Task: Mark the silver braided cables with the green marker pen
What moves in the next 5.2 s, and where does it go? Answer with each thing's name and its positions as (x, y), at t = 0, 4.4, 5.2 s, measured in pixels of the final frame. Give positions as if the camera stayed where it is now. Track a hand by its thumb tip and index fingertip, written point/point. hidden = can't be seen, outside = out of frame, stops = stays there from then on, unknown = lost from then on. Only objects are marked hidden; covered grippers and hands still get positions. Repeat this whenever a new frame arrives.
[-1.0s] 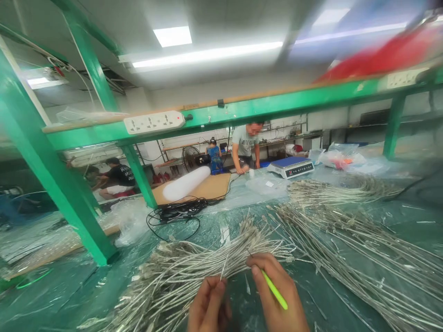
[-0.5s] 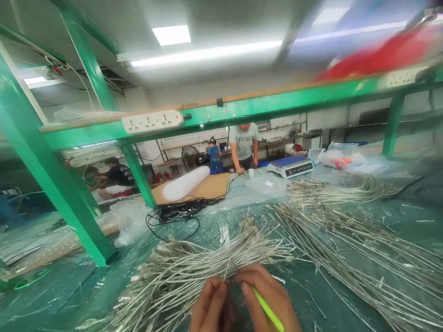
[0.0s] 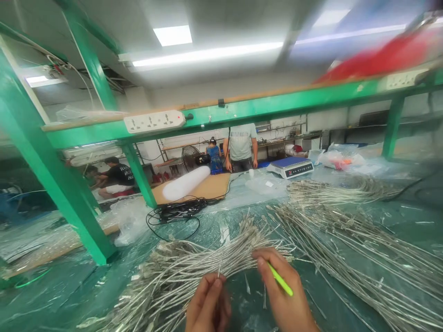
silver braided cable: (219, 273) (229, 277) (229, 277)
left hand: (221, 276)/(227, 282) (235, 284)/(236, 286) (236, 285)/(234, 290)
right hand: (260, 261)/(252, 260) (248, 269)/(238, 277) (250, 268)/(239, 273)

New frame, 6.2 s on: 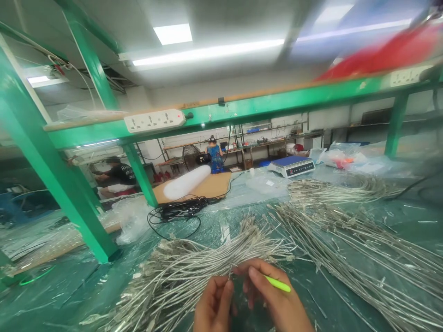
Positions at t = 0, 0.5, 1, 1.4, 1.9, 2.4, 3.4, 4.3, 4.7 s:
green marker pen: (276, 283) (282, 277) (269, 289) (274, 303) (272, 313) (268, 309) (257, 326) outside (259, 326)
right hand: (249, 270)/(238, 275) (258, 264)/(248, 271) (250, 273)/(241, 265) (250, 285)/(237, 283) (245, 297)/(234, 301) (244, 290)/(233, 291) (236, 312)/(224, 308) (235, 312)/(224, 304) (240, 304)/(230, 296)

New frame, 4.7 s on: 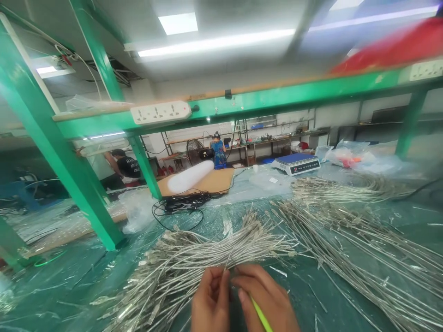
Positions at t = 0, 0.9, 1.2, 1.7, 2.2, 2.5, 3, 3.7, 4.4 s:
green marker pen: (261, 314) (264, 311) (263, 310) (270, 309) (266, 312) (266, 311) (268, 309) (271, 297) (277, 305)
silver braided cable: (225, 267) (232, 267) (234, 267) (227, 263) (226, 268) (226, 267) (228, 267) (219, 263) (227, 266)
left hand: (234, 272)/(231, 280) (235, 275)/(232, 282) (237, 276)/(235, 283) (234, 270)/(229, 271) (229, 274)/(227, 278) (231, 274)/(228, 278) (231, 273)/(229, 277) (222, 267)/(227, 267) (228, 267)/(234, 269)
right hand: (242, 293)/(232, 286) (244, 294)/(233, 288) (243, 294)/(231, 289) (247, 289)/(237, 286) (244, 295)/(233, 295) (244, 293)/(234, 294) (246, 290)/(236, 293) (251, 280)/(243, 284) (249, 286)/(238, 290)

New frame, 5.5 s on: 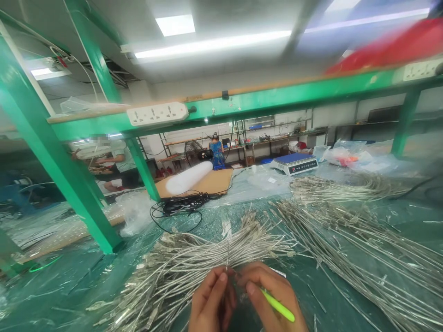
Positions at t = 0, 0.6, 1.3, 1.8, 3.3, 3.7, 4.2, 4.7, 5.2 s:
green marker pen: (278, 305) (272, 314) (271, 315) (268, 303) (267, 314) (266, 304) (269, 307) (271, 291) (265, 281)
silver braided cable: (227, 267) (229, 269) (225, 269) (230, 268) (220, 266) (224, 267) (221, 265) (226, 266) (236, 271)
left hand: (228, 272)/(235, 274) (228, 274)/(233, 274) (227, 269)/(231, 278) (232, 272)/(238, 281) (226, 273)/(225, 271) (230, 273)/(230, 272) (226, 273)/(226, 271) (228, 270)/(234, 269) (237, 277)/(244, 293)
right hand: (248, 286)/(238, 291) (243, 298)/(231, 302) (245, 294)/(235, 297) (250, 279)/(239, 272) (246, 290)/(236, 280) (250, 281)/(240, 271) (249, 284)/(239, 275) (256, 271)/(246, 264) (242, 276)/(240, 272)

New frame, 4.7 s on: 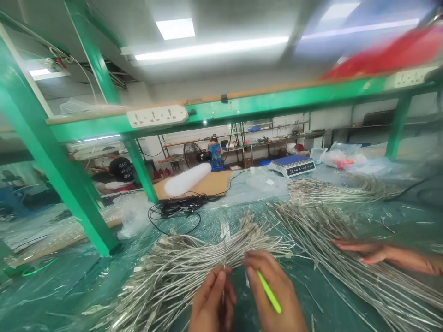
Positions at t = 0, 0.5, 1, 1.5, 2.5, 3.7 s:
green marker pen: (269, 291) (263, 282) (266, 282) (267, 280) (279, 272) (279, 260)
silver braided cable: (225, 267) (235, 272) (238, 274) (239, 275) (238, 272) hidden
left hand: (227, 271)/(232, 270) (236, 277)/(243, 294) (237, 278)/(243, 294) (240, 278)/(245, 302) (236, 276)/(245, 291) unknown
right hand: (254, 272)/(244, 265) (240, 276)/(239, 273) (241, 274)/(245, 281) (242, 272)/(244, 280) (253, 256)/(255, 269) (254, 248)/(253, 261)

